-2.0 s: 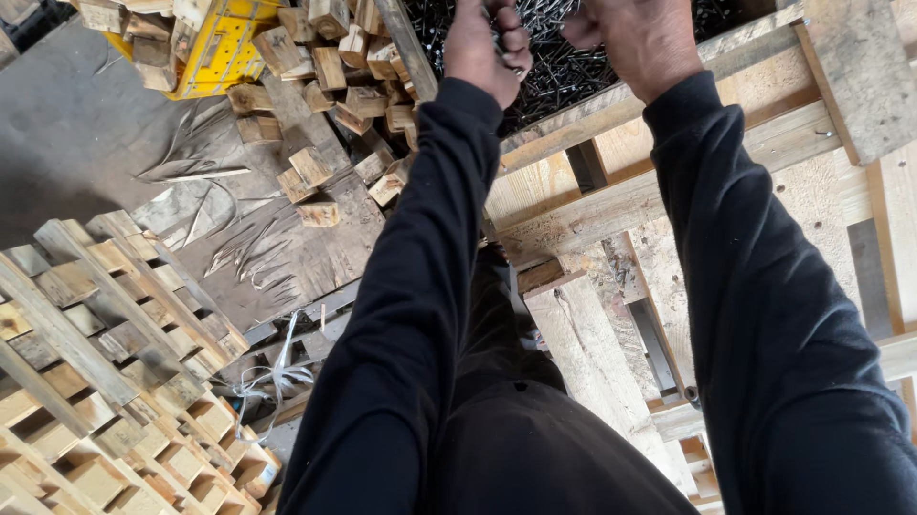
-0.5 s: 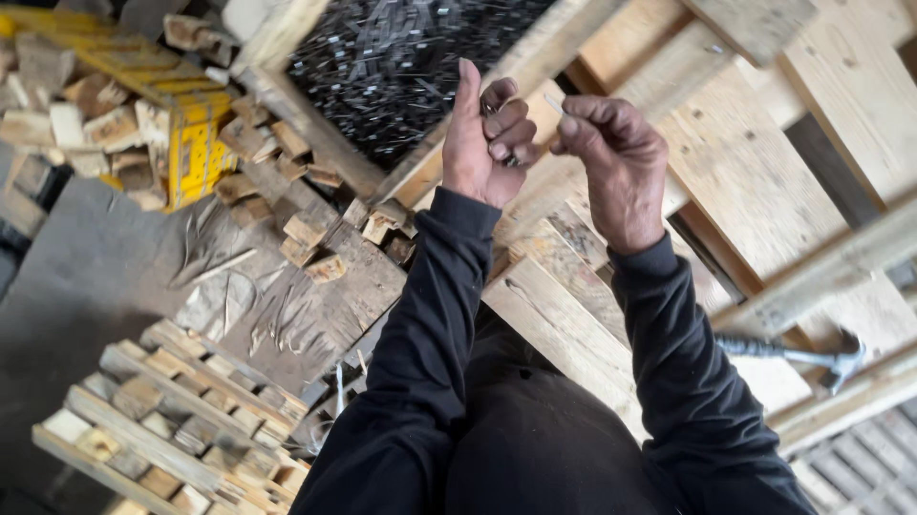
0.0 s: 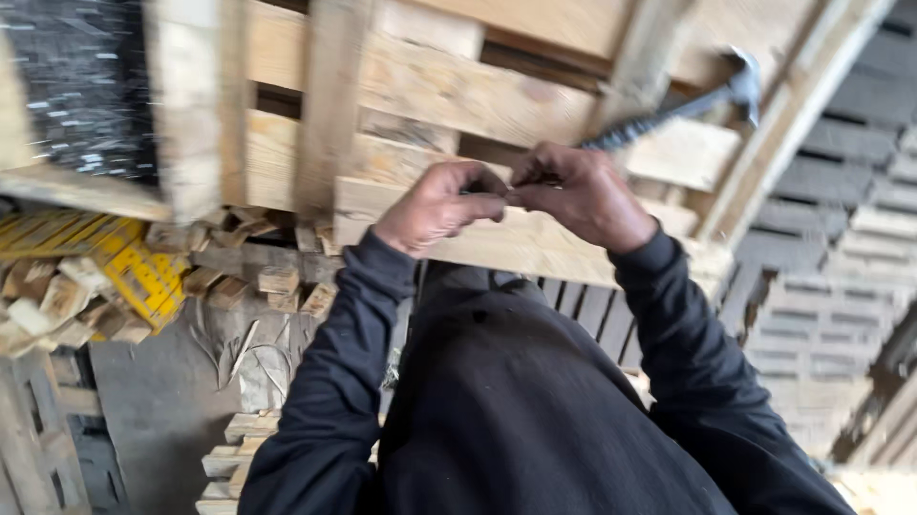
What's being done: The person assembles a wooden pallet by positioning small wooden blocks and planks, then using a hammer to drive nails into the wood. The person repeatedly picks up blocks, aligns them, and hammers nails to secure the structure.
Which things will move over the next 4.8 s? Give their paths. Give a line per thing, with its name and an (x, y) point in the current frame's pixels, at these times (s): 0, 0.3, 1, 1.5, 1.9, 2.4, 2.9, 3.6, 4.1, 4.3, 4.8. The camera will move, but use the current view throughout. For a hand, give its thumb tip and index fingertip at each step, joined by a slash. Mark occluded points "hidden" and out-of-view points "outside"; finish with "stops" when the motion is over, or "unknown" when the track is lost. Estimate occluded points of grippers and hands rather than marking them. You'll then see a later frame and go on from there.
claw hammer with black grip: (681, 110) (681, 110) (675, 283) (672, 366) (634, 348) (663, 351) (703, 357) outside outside (737, 435) (728, 423)
handful of nails: (484, 193) (589, 233) (577, 199) (615, 236) (646, 259) (654, 258) (643, 225) (655, 219) (657, 217) (639, 205) (644, 206)
pale wooden plank: (530, 240) (510, 239) (513, 220) (536, 235) (544, 253) (536, 249) (516, 238) (513, 236) (514, 232) (498, 221) (501, 221)
left hand: (497, 205)/(503, 199) (599, 236)/(600, 238) (592, 195)/(587, 196) (639, 242)/(637, 240) (664, 288)/(669, 281) (669, 289)/(675, 283) (651, 229)/(652, 220) (664, 223)/(665, 214) (665, 222)/(671, 210) (648, 210)/(655, 189) (657, 208)/(654, 203)
right hand: (521, 195)/(521, 178) (671, 110)/(655, 135) unknown

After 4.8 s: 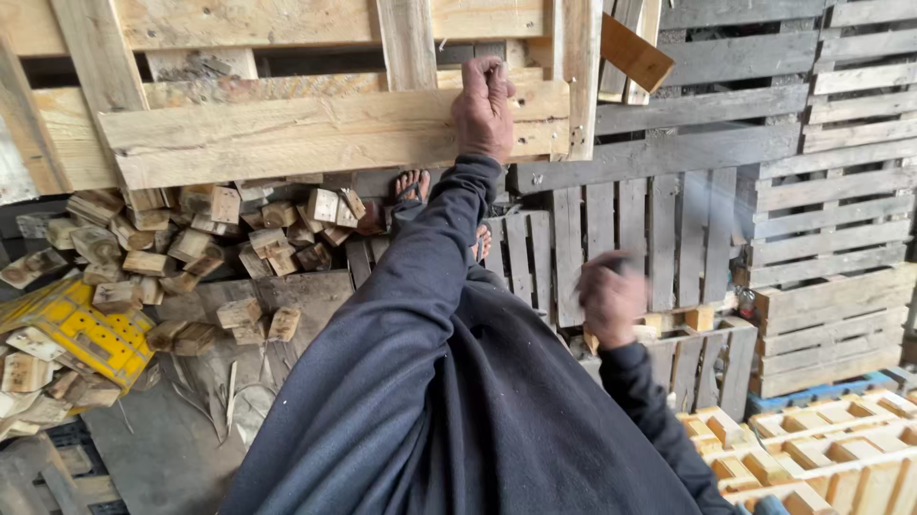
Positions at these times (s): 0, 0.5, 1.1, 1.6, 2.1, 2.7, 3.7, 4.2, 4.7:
claw hammer with black grip: (630, 265) (580, 214) (563, 205) (577, 197) (764, 265) (582, 184) (567, 170) (521, 173) (523, 192)
handful of nails: (489, 74) (478, 74) (466, 74) (490, 90) (476, 64) (468, 52) (437, 61) hidden hidden
left hand: (501, 70)/(499, 68) (497, 56)/(497, 67) (519, 91)/(510, 90) (530, 114)/(528, 109) (490, 65)/(493, 50) (470, 44)/(479, 46) (455, 72)/(462, 75) (343, 152)/(303, 135) (372, 145)/(344, 134)
right hand: (630, 280)/(614, 267) (577, 255)/(566, 271) (558, 254)/(550, 269) (568, 252)/(557, 264) (663, 291)/(634, 257) (595, 222)/(584, 240) (569, 219)/(563, 236) (523, 210)/(521, 228) (519, 231)/(511, 250)

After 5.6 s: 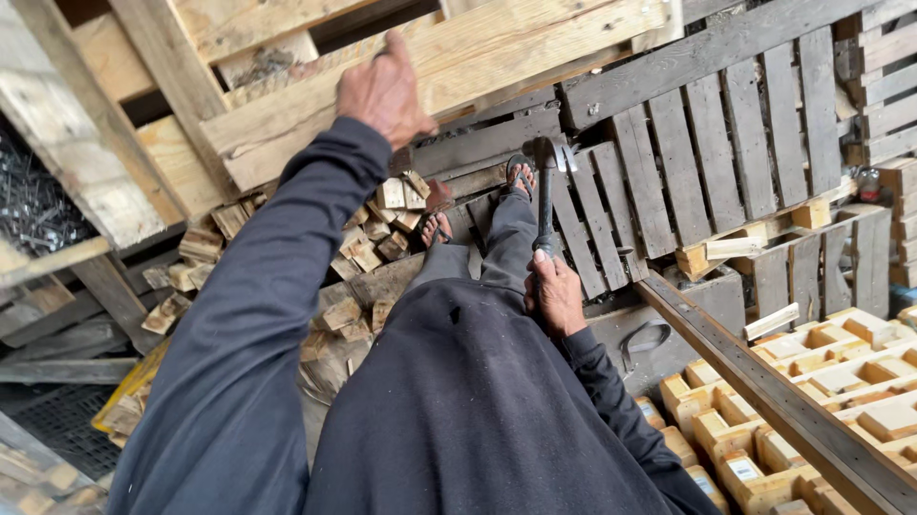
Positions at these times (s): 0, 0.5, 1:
claw hammer with black grip: (546, 212) outside hidden
pale wooden plank: (444, 74) (446, 55) (444, 54)
left hand: (440, 130)/(381, 29) (420, 135)/(363, 46) (423, 136)/(365, 47)
right hand: (543, 250)/(533, 268) outside/(678, 4) (624, 30)/outside

